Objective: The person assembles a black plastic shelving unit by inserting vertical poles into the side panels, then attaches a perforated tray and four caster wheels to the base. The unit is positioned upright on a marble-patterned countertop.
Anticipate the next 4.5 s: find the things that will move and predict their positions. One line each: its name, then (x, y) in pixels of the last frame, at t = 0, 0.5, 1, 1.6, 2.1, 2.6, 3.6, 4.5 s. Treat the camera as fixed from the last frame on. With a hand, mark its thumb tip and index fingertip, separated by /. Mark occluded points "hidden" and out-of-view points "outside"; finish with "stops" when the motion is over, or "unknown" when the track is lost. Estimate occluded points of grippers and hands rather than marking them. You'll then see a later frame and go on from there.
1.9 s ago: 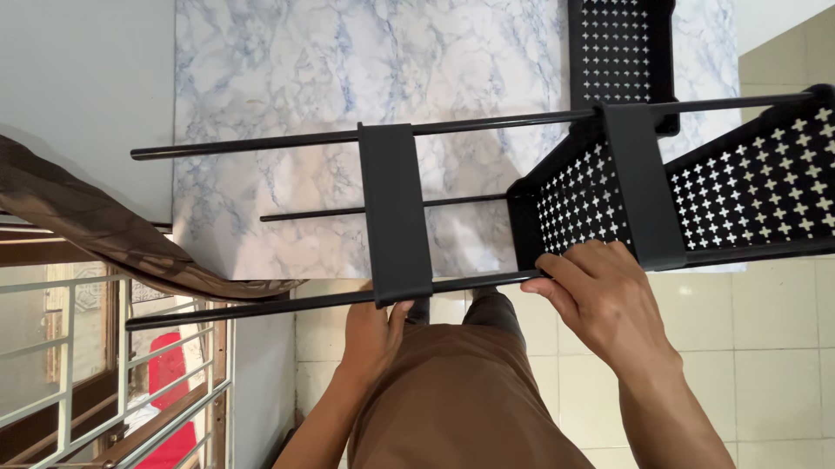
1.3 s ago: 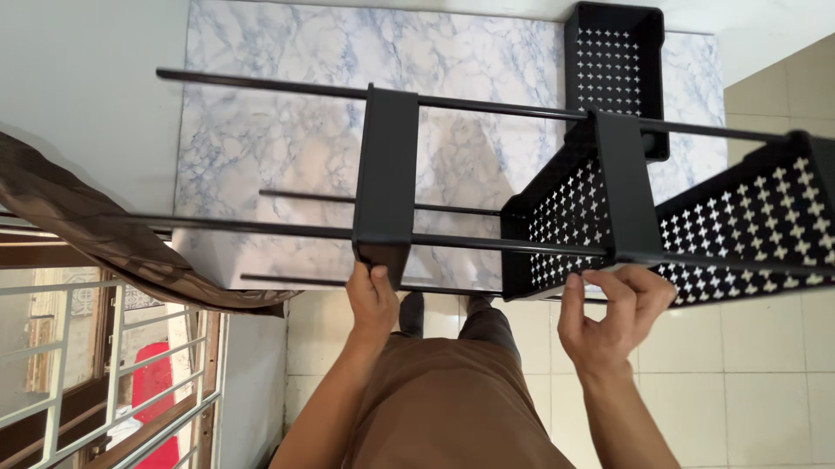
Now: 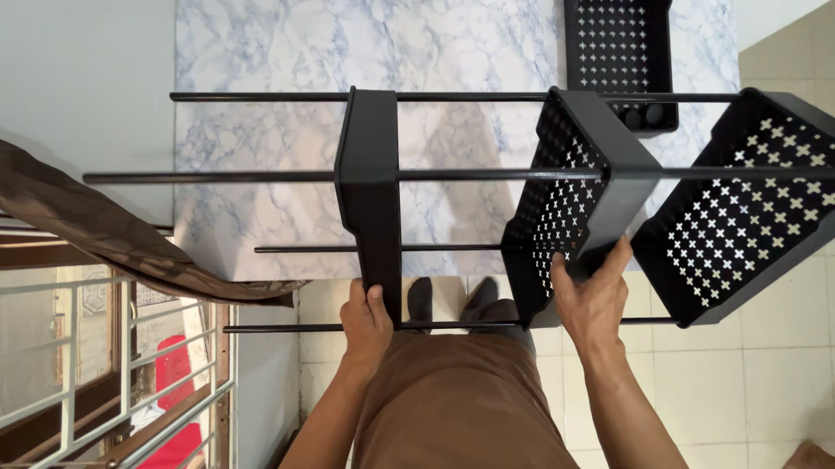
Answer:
black plastic shelving unit with poles and three trays: (535, 208) (564, 258) (572, 278) (572, 280) (579, 280) (622, 311) (628, 250) (600, 175)
left hand: (376, 284)/(375, 286) (402, 303)/(400, 307) (417, 313)/(417, 323) (418, 302)/(417, 322) (432, 326)/(400, 300) (473, 418)/(437, 354) (439, 211)/(421, 226) (430, 147)/(414, 182)
right hand: (557, 257)/(617, 229) (580, 279)/(639, 248) (583, 281)/(631, 241) (575, 352)/(610, 300) (574, 392)/(610, 318) (633, 409)/(672, 340) (532, 242)/(527, 215) (507, 170)/(510, 159)

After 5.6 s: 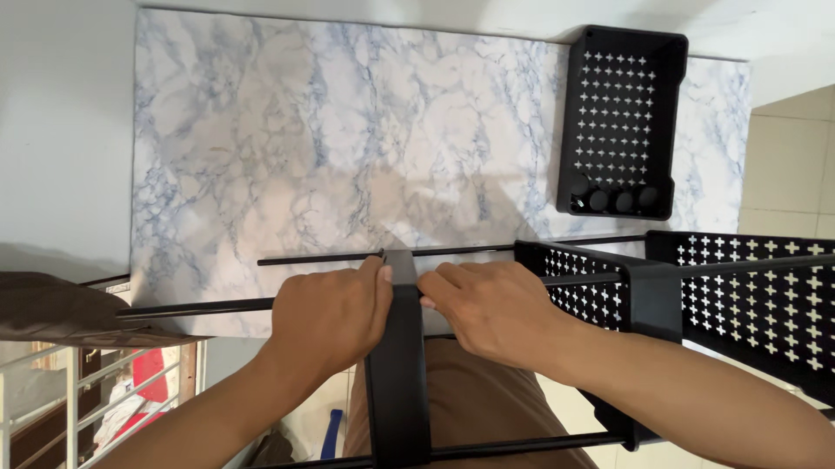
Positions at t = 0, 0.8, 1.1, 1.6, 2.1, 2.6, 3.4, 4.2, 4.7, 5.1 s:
black plastic shelving unit with poles and three trays: (558, 332) (567, 339) (560, 343) (557, 344) (545, 345) (543, 349) (540, 350) (548, 354) stops
left hand: (386, 272)/(369, 286) (411, 344)/(372, 280) (411, 345)/(372, 280) (433, 354)/(388, 279) (423, 358)/(376, 291) (425, 357)/(376, 289) (425, 353)/(375, 287) (424, 351)/(375, 287) stops
right hand: (426, 302)/(439, 295) (439, 300)/(446, 285) (491, 300)/(490, 270) (515, 289)/(514, 266) (528, 291)/(531, 273) (432, 313)/(431, 285) (474, 304)/(468, 275) (521, 293)/(518, 267) (529, 287)/(531, 270) (454, 302)/(465, 283)

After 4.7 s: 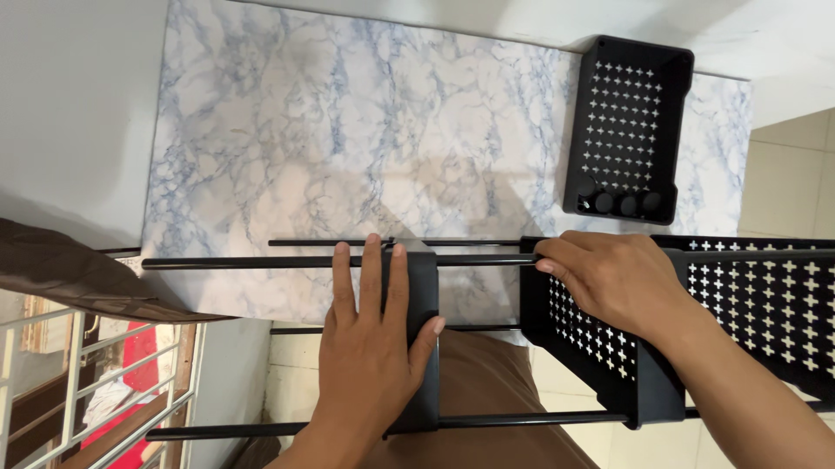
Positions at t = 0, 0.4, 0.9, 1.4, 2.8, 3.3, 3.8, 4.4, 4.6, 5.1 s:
right hand: (542, 266)/(544, 251) (470, 276)/(481, 259) (442, 269)/(454, 261) (442, 274)/(451, 260) (530, 267)/(545, 259) (478, 276)/(475, 252) (442, 265)/(450, 258) (509, 264)/(516, 258) (507, 264)/(516, 258) (527, 268)/(541, 256)

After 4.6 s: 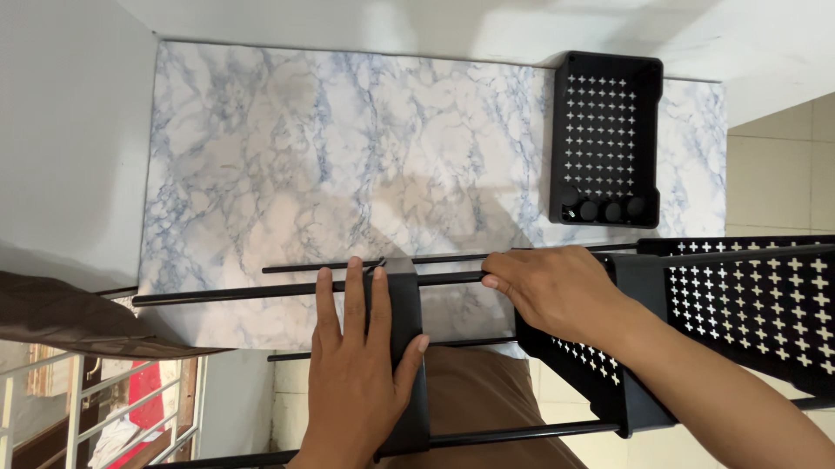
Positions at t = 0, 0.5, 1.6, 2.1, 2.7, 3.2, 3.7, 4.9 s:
black plastic shelving unit with poles and three trays: (552, 335) (553, 336) (545, 347) (544, 351) (549, 344) (544, 332) (539, 327) (553, 330)
left hand: (422, 336)/(377, 274) (421, 336)/(376, 274) (437, 444)/(455, 403) (457, 435)/(481, 389) (390, 239)/(375, 217) (395, 259)/(376, 274) (387, 256)/(372, 272) (387, 255)/(372, 272)
right hand: (489, 281)/(498, 275) (508, 285)/(522, 271) (492, 296)/(491, 259) (421, 289)/(441, 277) (420, 281)/(431, 275) (475, 286)/(485, 271) (469, 279)/(486, 278) (490, 285)/(507, 270)

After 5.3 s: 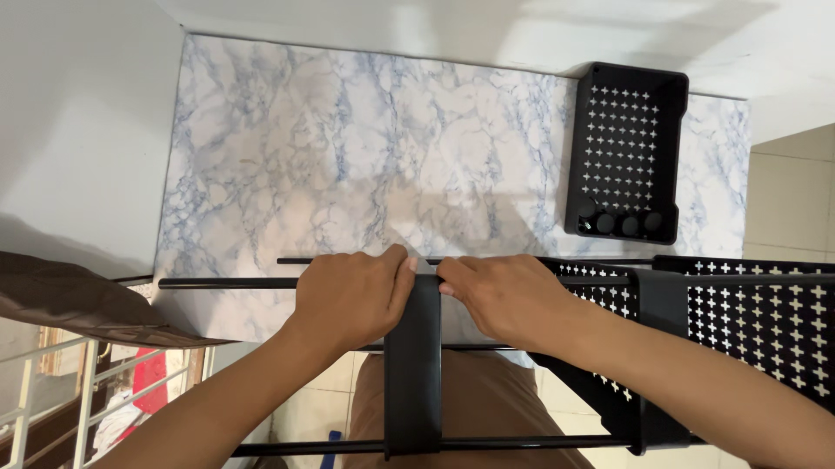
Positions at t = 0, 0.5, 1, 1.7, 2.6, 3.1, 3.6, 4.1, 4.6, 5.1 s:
black plastic shelving unit with poles and three trays: (561, 343) (564, 342) (565, 343) (564, 355) (553, 367) (553, 402) (568, 401) (575, 402) (560, 389) (577, 382)
left hand: (411, 261)/(391, 275) (409, 261)/(389, 277) (409, 261)/(389, 276) (408, 280)/(385, 259) (414, 388)/(383, 341) (405, 390)/(383, 353) (402, 379)/(382, 347) (409, 388)/(383, 349) stops
right hand: (442, 291)/(459, 286) (458, 296)/(456, 275) (483, 290)/(495, 284) (497, 294)/(495, 272) (546, 282)/(542, 261) (457, 451)/(462, 430) (443, 435)/(470, 427) (474, 447)/(482, 431) (476, 433)/(489, 426) (524, 433)/(560, 434)

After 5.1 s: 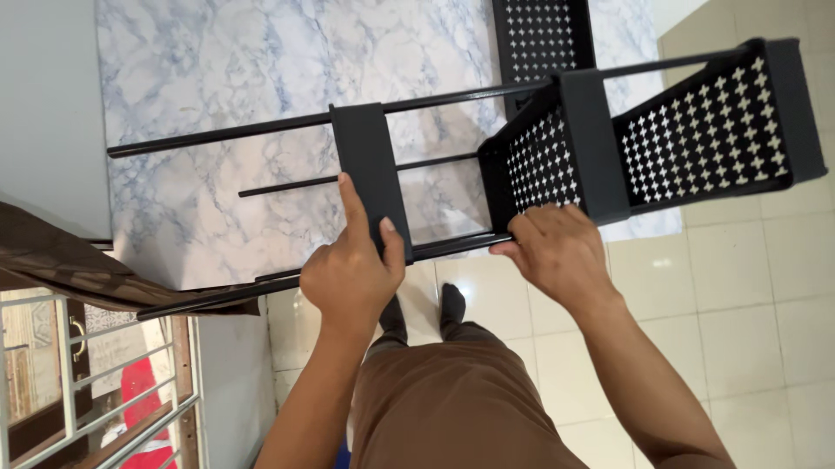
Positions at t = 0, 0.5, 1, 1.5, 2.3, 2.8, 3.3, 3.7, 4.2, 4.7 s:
right hand: (490, 247)/(520, 238) (474, 254)/(463, 235) (413, 263)/(425, 254) (427, 263)/(428, 240) (445, 258)/(451, 237) (494, 246)/(500, 222) (493, 246)/(500, 229) (433, 268)/(431, 246) (414, 267)/(422, 252) (476, 247)/(490, 231)

